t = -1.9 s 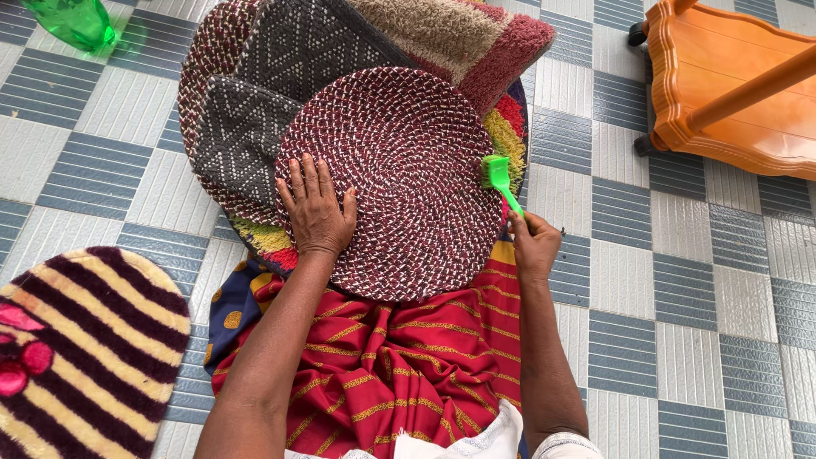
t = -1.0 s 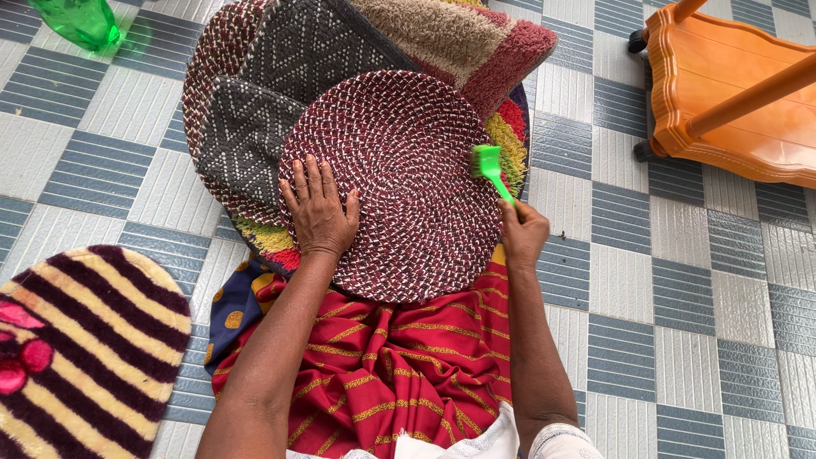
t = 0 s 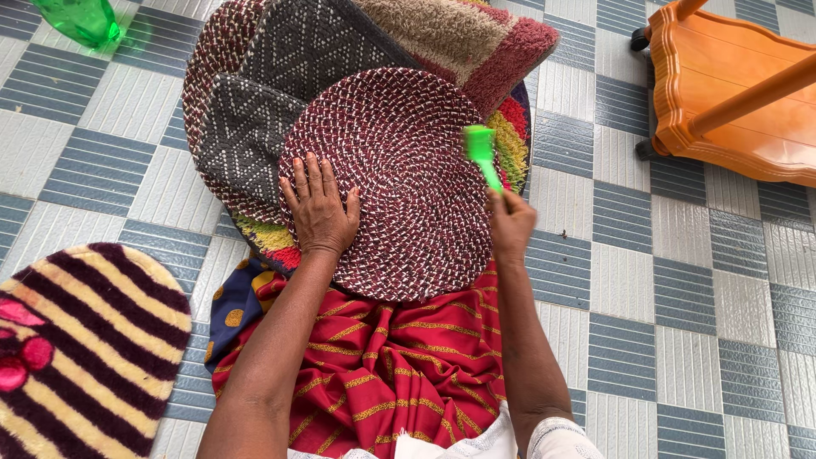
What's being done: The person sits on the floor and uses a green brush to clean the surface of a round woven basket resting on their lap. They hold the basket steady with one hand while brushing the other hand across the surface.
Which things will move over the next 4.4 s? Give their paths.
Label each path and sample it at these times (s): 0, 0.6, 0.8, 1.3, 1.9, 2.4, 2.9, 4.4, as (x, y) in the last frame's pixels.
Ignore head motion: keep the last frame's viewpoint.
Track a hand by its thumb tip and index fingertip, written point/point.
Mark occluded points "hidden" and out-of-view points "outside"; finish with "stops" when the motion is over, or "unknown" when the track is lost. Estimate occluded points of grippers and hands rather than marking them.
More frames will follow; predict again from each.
green brush: (485, 158) (508, 164) (477, 160) (484, 162) (438, 170) (503, 172) (481, 171) (454, 184)
right hand: (490, 192)/(489, 190) (508, 192)/(507, 191) (484, 193)/(482, 190) (496, 192)/(494, 189) (457, 201)/(454, 198) (512, 206)/(511, 202) (494, 203)/(492, 200) (481, 214)/(475, 213)

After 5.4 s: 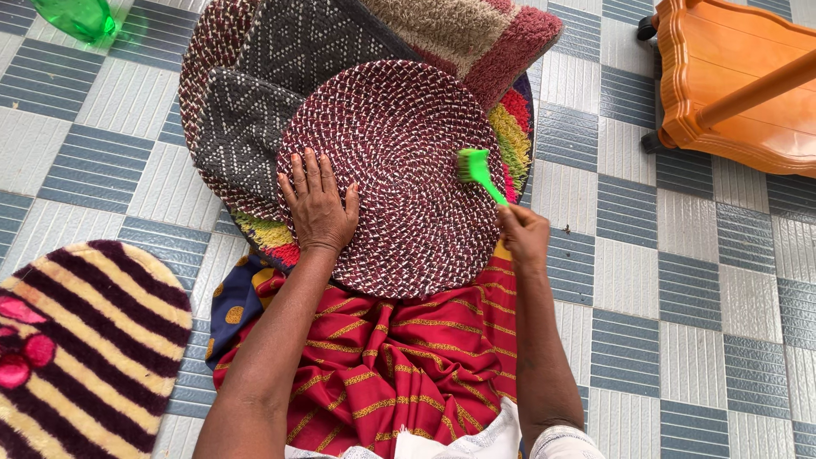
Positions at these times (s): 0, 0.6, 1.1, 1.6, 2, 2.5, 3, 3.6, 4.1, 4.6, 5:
green brush: (483, 179) (454, 188) (497, 189) (495, 190) (463, 179) (487, 165) (421, 167) (445, 151) (488, 141) (440, 132) (487, 129)
right hand: (502, 207)/(499, 207) (476, 218)/(474, 216) (511, 223)/(508, 220) (510, 222)/(509, 219) (484, 213)/(479, 213) (503, 192)/(502, 192) (449, 195)/(444, 193) (465, 183)/(462, 182) (501, 171)/(499, 169) (453, 163)/(453, 160) (493, 163)/(491, 163)

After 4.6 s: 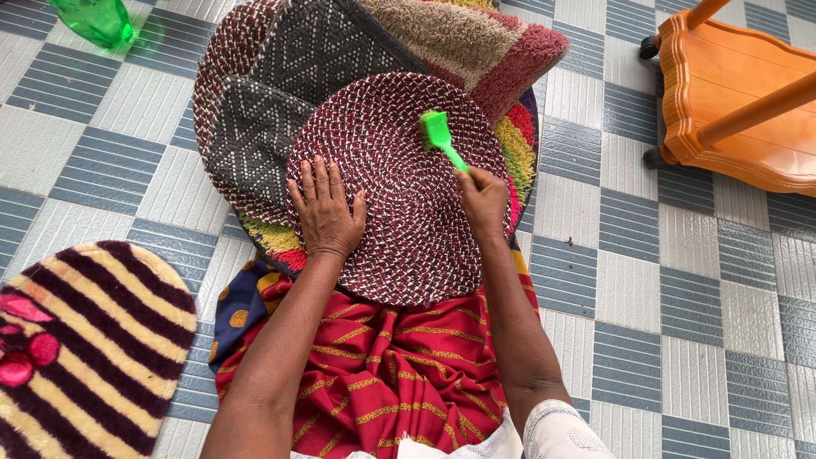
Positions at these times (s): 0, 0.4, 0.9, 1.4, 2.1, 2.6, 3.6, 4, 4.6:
green brush: (445, 143) (491, 141) (470, 128) (405, 138) (390, 117) (473, 110) (484, 136) (445, 145) (429, 138)
right hand: (457, 174)/(457, 171) (496, 175)/(495, 174) (484, 157)/(483, 159) (431, 163)/(429, 162) (412, 144)/(411, 144) (479, 140)/(477, 142) (487, 163)/(482, 164) (431, 164)/(427, 158) (426, 183)/(423, 172)

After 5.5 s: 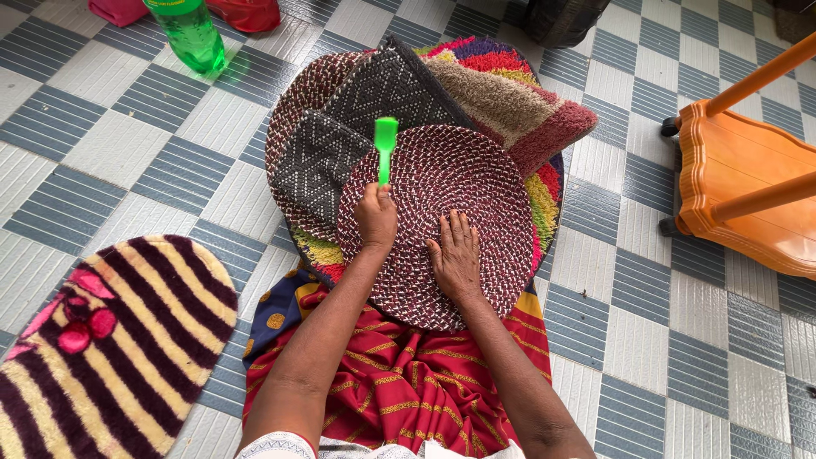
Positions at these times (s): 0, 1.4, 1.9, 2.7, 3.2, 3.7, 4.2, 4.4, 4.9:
green brush: (385, 150) (384, 158) (384, 163) (362, 164) (370, 171) (384, 184) (402, 196) (374, 184) (383, 191)
left hand: (383, 186)/(388, 186) (373, 193)/(380, 193) (373, 194)/(378, 195) (351, 195)/(358, 197) (355, 201)/(363, 205) (365, 211)/(371, 214) (379, 223)/(385, 224) (355, 211)/(360, 215) (360, 215)/(363, 218)

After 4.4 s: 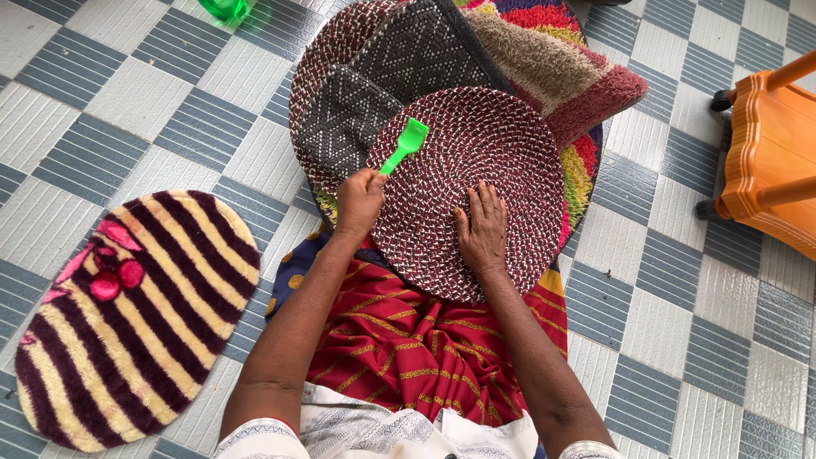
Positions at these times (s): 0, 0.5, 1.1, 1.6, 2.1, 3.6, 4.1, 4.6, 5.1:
green brush: (403, 149) (405, 158) (390, 157) (379, 158) (367, 153) (461, 161) (610, 183) (614, 185) (601, 187)
left hand: (382, 176)/(386, 181) (386, 181)/(389, 184) (372, 181)/(374, 183) (368, 181)/(371, 186) (358, 180)/(362, 182) (448, 218)/(449, 203) (408, 212)/(409, 204) (394, 214)/(395, 208) (374, 211)/(369, 202)
right hand: (458, 210)/(472, 189) (458, 210)/(472, 189) (457, 210)/(471, 189) (458, 210)/(472, 189) (457, 210)/(471, 190) (450, 190)/(451, 180) (574, 203)/(574, 198) (569, 206)/(572, 196) (560, 216)/(571, 205)

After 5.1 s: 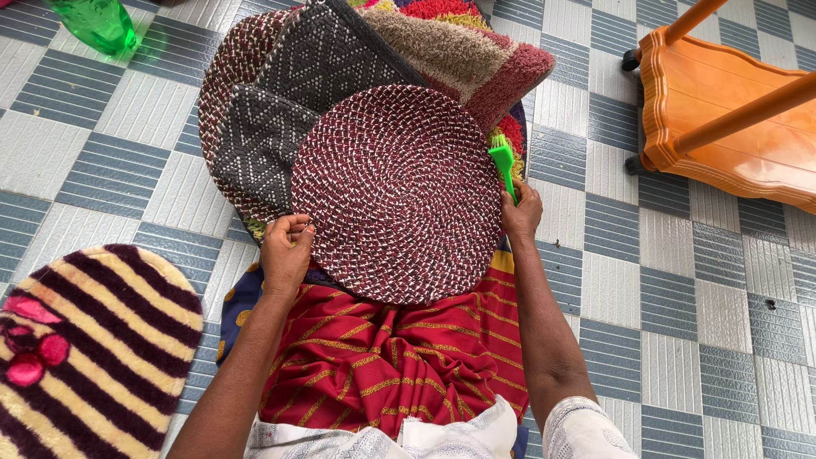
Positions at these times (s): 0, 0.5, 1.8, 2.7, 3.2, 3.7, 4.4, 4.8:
green brush: (506, 172) (537, 209) (477, 220) stops
round maroon and white woven basket: (396, 194) (396, 194) (393, 196) (405, 184) (407, 191) (406, 192) (408, 191) (413, 179)
left hand: (312, 228)/(307, 220) (313, 232)/(297, 217) (327, 247)/(312, 230) (303, 139)/(302, 122) (332, 123)/(325, 107) (320, 224)/(299, 204) (310, 186)/(304, 167) (323, 135)/(322, 117)
right hand: (504, 195)/(513, 183) (527, 225)/(534, 223) (454, 129)/(470, 113) (507, 180)/(508, 179) (507, 222)/(512, 221) (492, 152)/(503, 143) (505, 186)/(510, 179) (505, 213)/(514, 209)

